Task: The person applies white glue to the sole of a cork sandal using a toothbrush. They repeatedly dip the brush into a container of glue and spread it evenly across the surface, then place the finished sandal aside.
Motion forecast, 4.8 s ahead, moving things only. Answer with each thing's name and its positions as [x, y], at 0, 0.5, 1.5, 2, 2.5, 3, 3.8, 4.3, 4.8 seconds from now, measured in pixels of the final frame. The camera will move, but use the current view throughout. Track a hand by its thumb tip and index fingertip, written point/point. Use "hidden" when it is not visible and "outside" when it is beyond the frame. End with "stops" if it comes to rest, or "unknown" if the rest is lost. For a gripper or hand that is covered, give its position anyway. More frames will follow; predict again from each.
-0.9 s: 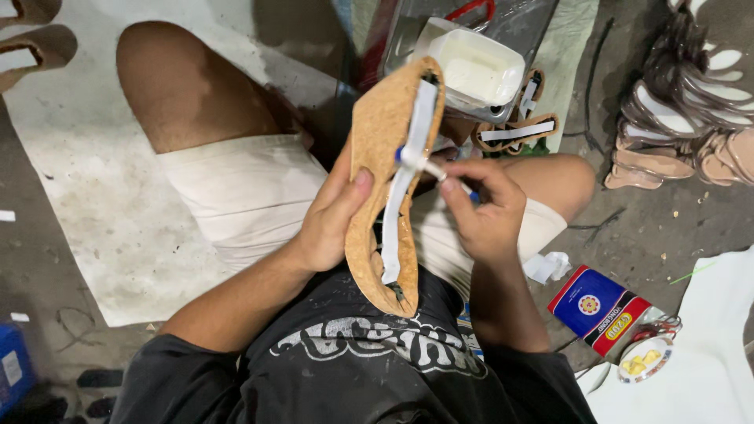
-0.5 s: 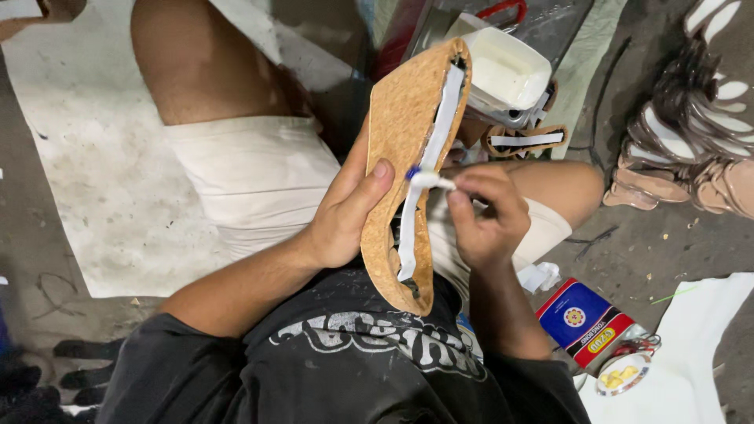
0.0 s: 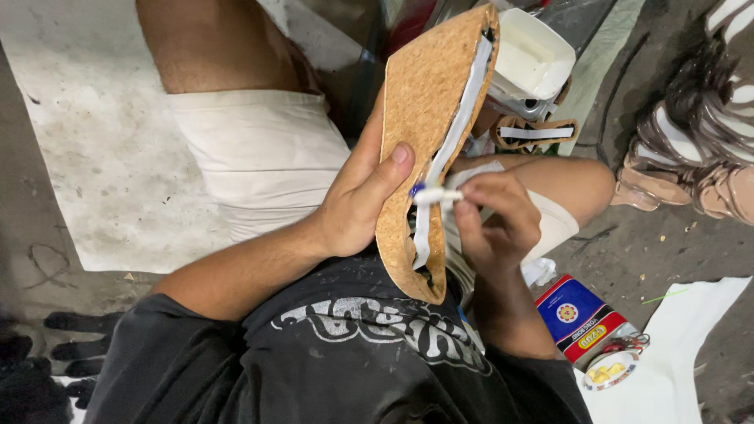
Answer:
cork wedge sandal sole: [434, 151] [440, 147] [438, 117] [454, 139] [454, 136] [460, 137] [451, 127] [483, 187] [535, 134]
white and blue toothbrush: [459, 196] [458, 222] [478, 200] [449, 229] [451, 228] [456, 204] [484, 253] [642, 178] [677, 182]
left hand: [406, 150]/[404, 80] [410, 142]/[407, 76] [376, 117]/[414, 103] [399, 131]/[431, 98] [397, 127]/[430, 96] [404, 131]/[433, 96] [386, 115]/[434, 110] [401, 116]/[472, 180] [428, 213]/[419, 106]
right hand: [461, 190]/[473, 183] [462, 221]/[471, 212] [486, 204]/[490, 191] [453, 217]/[462, 207] [452, 221]/[460, 211] [462, 207]/[471, 197] [502, 250]/[498, 231] [556, 202]/[586, 148] [641, 171]/[636, 152]

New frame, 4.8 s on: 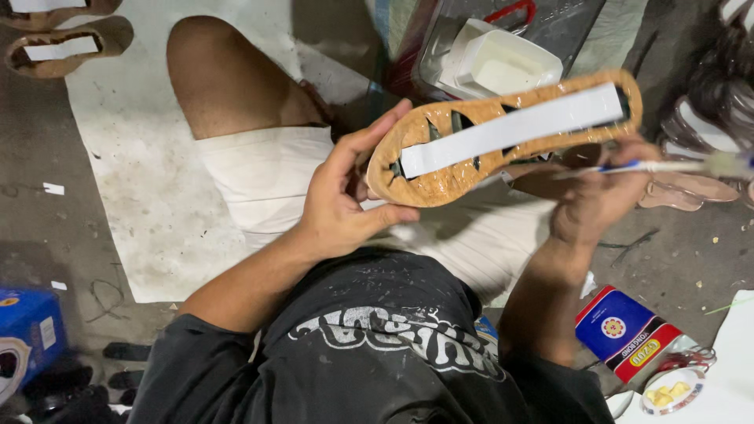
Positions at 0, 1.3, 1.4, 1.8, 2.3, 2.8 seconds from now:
cork wedge sandal sole: [507, 137] [479, 135] [478, 135] [390, 151] [412, 210] [418, 209]
white and blue toothbrush: [660, 166] [464, 215] [462, 210] [582, 228] [476, 133] [472, 129]
left hand: [412, 219]/[391, 124] [414, 227]/[398, 163] [414, 226]/[398, 161] [325, 119]/[343, 49] [329, 113]/[408, 49] [341, 117]/[415, 54]
right hand: [621, 160]/[617, 143] [468, 217]/[471, 206] [468, 217]/[471, 206] [564, 232]/[580, 215] [481, 151]/[493, 137] [481, 147]/[488, 134]

